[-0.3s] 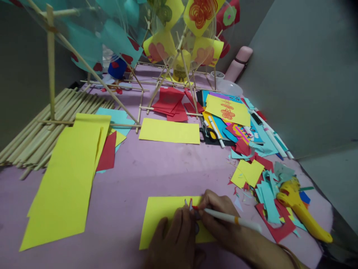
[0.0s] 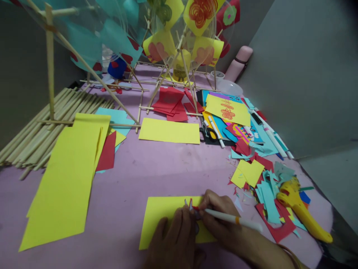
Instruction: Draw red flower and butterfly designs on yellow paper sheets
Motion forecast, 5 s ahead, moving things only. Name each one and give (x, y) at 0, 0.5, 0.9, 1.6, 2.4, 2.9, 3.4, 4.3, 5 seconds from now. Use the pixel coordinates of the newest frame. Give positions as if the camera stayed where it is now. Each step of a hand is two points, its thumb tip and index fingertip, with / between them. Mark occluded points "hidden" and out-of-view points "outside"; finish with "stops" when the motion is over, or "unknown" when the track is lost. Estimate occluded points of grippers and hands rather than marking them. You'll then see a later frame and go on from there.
white marker with red tip: (227, 217) (229, 216) (232, 215) (229, 214) (232, 216) (234, 218) (237, 224) (239, 231) (241, 241)
right hand: (201, 212)/(206, 218) (203, 212)/(207, 217) (204, 208)/(208, 216) (203, 210)/(208, 216) (208, 212)/(211, 218) (209, 212)/(211, 218) (211, 214)/(213, 220) (212, 220)/(215, 225) (213, 225)/(217, 235)

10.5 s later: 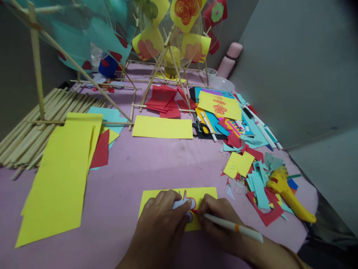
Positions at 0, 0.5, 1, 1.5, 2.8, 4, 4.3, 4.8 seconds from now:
white marker with red tip: (227, 224) (229, 222) (231, 219) (231, 226) (225, 226) (223, 222) (219, 215) (224, 227)

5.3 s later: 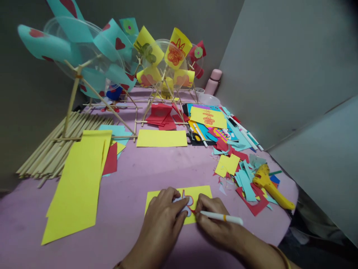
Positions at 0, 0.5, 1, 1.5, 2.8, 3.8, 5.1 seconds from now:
white marker with red tip: (218, 217) (219, 218) (219, 222) (219, 222) (228, 220) (213, 229) (219, 229)
right hand: (201, 214)/(200, 218) (201, 218)/(202, 222) (199, 218)/(200, 225) (199, 219)/(201, 226) (203, 209)/(202, 215) (192, 219)/(193, 228) (197, 219)/(200, 228)

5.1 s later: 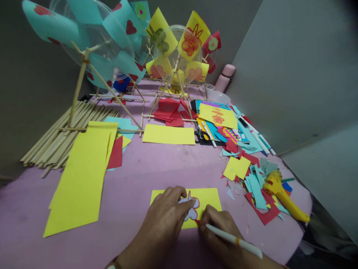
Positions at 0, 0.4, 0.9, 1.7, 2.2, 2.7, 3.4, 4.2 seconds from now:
white marker with red tip: (228, 237) (230, 235) (229, 241) (226, 242) (228, 242) (232, 240) (229, 243) (224, 250)
right hand: (204, 223)/(208, 233) (205, 224)/(208, 231) (202, 227)/(206, 235) (204, 227)/(204, 236) (207, 227)/(206, 236) (209, 226)/(210, 234) (203, 228)/(206, 236) (200, 226)/(199, 236)

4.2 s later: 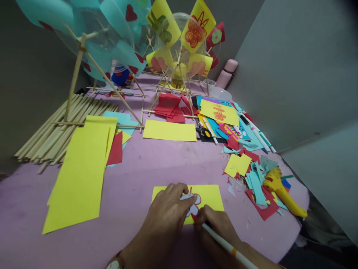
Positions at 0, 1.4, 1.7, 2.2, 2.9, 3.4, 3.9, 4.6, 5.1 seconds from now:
white marker with red tip: (225, 244) (221, 247) (233, 243) (231, 240) (219, 232) (218, 231) (221, 228) (223, 224) (222, 220)
left hand: (191, 205)/(198, 201) (189, 206)/(198, 202) (188, 205)/(198, 201) (189, 205)/(198, 201) (186, 206)/(198, 199) (183, 206)/(194, 194) (197, 236)/(201, 221) (220, 241)/(204, 215) (220, 233)/(204, 215)
right hand: (202, 221)/(201, 231) (195, 224)/(198, 233) (205, 222)/(207, 233) (205, 219)/(205, 228) (192, 219)/(197, 219) (187, 212)/(192, 212) (192, 207)/(190, 208) (197, 206)/(199, 218) (197, 203)/(199, 216)

